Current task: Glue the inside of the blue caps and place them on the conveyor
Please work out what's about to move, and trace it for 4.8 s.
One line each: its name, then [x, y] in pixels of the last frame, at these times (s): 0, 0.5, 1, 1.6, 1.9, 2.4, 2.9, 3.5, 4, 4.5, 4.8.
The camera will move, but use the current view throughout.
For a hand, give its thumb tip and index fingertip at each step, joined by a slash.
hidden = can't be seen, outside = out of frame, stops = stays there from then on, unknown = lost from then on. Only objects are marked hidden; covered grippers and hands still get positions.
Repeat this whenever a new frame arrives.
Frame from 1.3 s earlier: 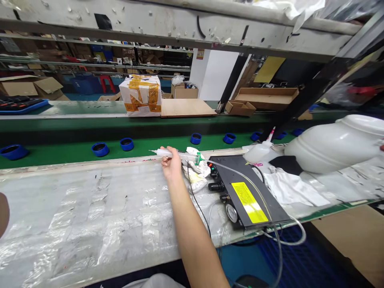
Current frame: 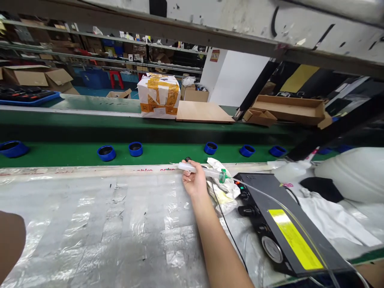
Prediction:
glue syringe with green collar: [201, 170] [201, 170] [199, 169] [199, 169] [191, 179] [187, 180] [187, 178] [183, 180] [180, 182] stops
blue cap with black inside: [136, 149] [136, 149] [136, 149] [149, 160] [153, 168] stops
right hand: [188, 160]/[190, 161] [190, 160]/[190, 161] [189, 159]/[190, 160] [186, 158]/[188, 158] [170, 168]/[173, 165] [169, 170]/[169, 168] [168, 171]/[167, 169] [163, 174]/[163, 171] [160, 175]/[160, 171] [159, 173]/[159, 171] [158, 172]/[159, 170]

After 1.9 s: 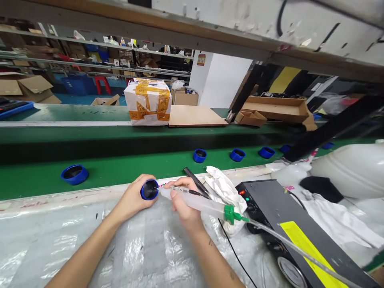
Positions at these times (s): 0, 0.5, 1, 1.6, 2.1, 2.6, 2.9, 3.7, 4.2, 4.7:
glue syringe with green collar: [197, 202] [191, 203] [191, 201] [187, 203] [184, 207] [183, 208] [181, 208] [183, 207] [185, 206] [189, 203]
right hand: [171, 191]/[174, 186] [169, 191]/[169, 189] [168, 193]/[167, 191] [163, 198]/[163, 194] [159, 200]/[158, 196] [158, 199]/[158, 196] [156, 198]/[157, 195] [158, 194]/[161, 190] [161, 191]/[164, 189] [167, 188]/[169, 186]

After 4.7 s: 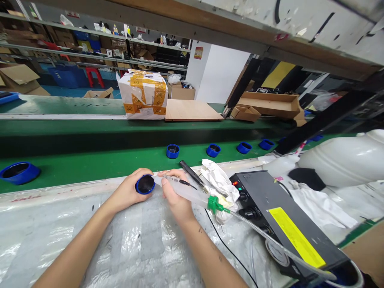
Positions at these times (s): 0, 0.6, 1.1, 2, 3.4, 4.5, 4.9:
glue syringe with green collar: [185, 192] [186, 190] [185, 190] [200, 182] [192, 177] [196, 179] [197, 177]
blue cap with black inside: [145, 185] [144, 184] [145, 184] [113, 159] [87, 155] stops
left hand: [151, 191]/[154, 176] [151, 190]/[153, 177] [151, 190]/[152, 176] [116, 167]/[113, 165] [135, 174]/[135, 174] [135, 171]/[138, 173] [128, 174]/[128, 181]
right hand: [163, 179]/[165, 177] [165, 178]/[166, 177] [164, 181]/[163, 180] [181, 168]/[184, 167] [181, 166]/[180, 166] [183, 163]/[182, 162] [182, 164]/[184, 162]

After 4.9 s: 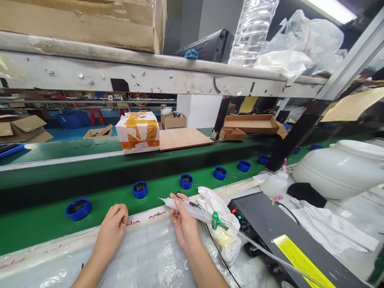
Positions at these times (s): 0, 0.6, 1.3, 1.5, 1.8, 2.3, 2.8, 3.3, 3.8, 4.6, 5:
glue syringe with green collar: [192, 211] [191, 210] [191, 210] [190, 211] [194, 212] [180, 231] [176, 235] [175, 236] [173, 239] [168, 244] [167, 245]
blue cap with black inside: [140, 189] [140, 189] [133, 205] [140, 216] [137, 213] [138, 217] [138, 217] [138, 217] [138, 217] [138, 219] [138, 221]
left hand: [123, 216]/[122, 225] [129, 208]/[132, 203] [136, 210]/[132, 215] [144, 223]/[144, 217] [143, 218]/[137, 224] [142, 220]/[145, 206] [143, 221]/[146, 206] [142, 221]/[146, 206] [139, 224]/[146, 206] [144, 223]/[147, 207] [146, 227]/[149, 209]
right hand: [176, 198]/[179, 195] [178, 196]/[180, 195] [174, 198]/[177, 196] [176, 198]/[178, 196] [179, 200]/[180, 197] [155, 221]/[159, 216] [155, 223]/[156, 220] [154, 226]/[154, 222] [150, 232]/[150, 227] [144, 236]/[143, 231] [142, 237]/[143, 230]

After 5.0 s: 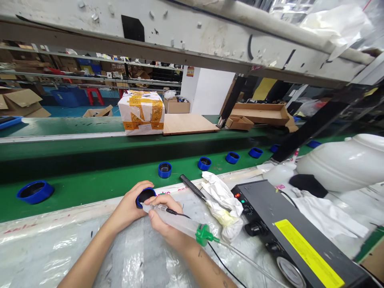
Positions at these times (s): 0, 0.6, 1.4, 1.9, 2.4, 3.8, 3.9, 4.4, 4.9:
glue syringe with green collar: [174, 221] [174, 220] [179, 217] [181, 216] [186, 215] [190, 209] [194, 206] [201, 194] [199, 193]
blue cap with black inside: [145, 198] [147, 198] [149, 199] [145, 199] [140, 197] [142, 190] [142, 188] [95, 177] [90, 178]
left hand: [151, 204]/[154, 188] [150, 205]/[154, 189] [151, 203]/[154, 188] [151, 202]/[154, 187] [151, 203]/[154, 187] [152, 200]/[151, 185] [152, 198]/[148, 182] [100, 180]/[83, 176] [123, 188]/[125, 188]
right hand: [150, 213]/[151, 206] [151, 211]/[153, 204] [156, 204]/[158, 198] [160, 201]/[162, 196] [163, 199]/[164, 195] [166, 196]/[167, 192] [170, 193]/[174, 187] [185, 182]/[188, 181] [187, 183]/[188, 182]

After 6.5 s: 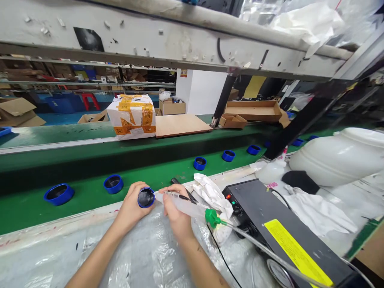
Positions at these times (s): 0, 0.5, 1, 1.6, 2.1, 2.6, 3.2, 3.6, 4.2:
left hand: [152, 202]/[150, 189] [153, 202]/[152, 187] [154, 203]/[154, 192] [155, 204]/[154, 191] [155, 204]/[154, 192] [154, 205]/[155, 192] [154, 208]/[155, 193] stops
right hand: [165, 194]/[167, 192] [164, 196]/[163, 194] [164, 196]/[163, 194] [165, 196]/[163, 196] [164, 197]/[163, 199] [162, 199]/[161, 201] [160, 201]/[159, 203] [156, 203]/[155, 203] [154, 203]/[154, 203]

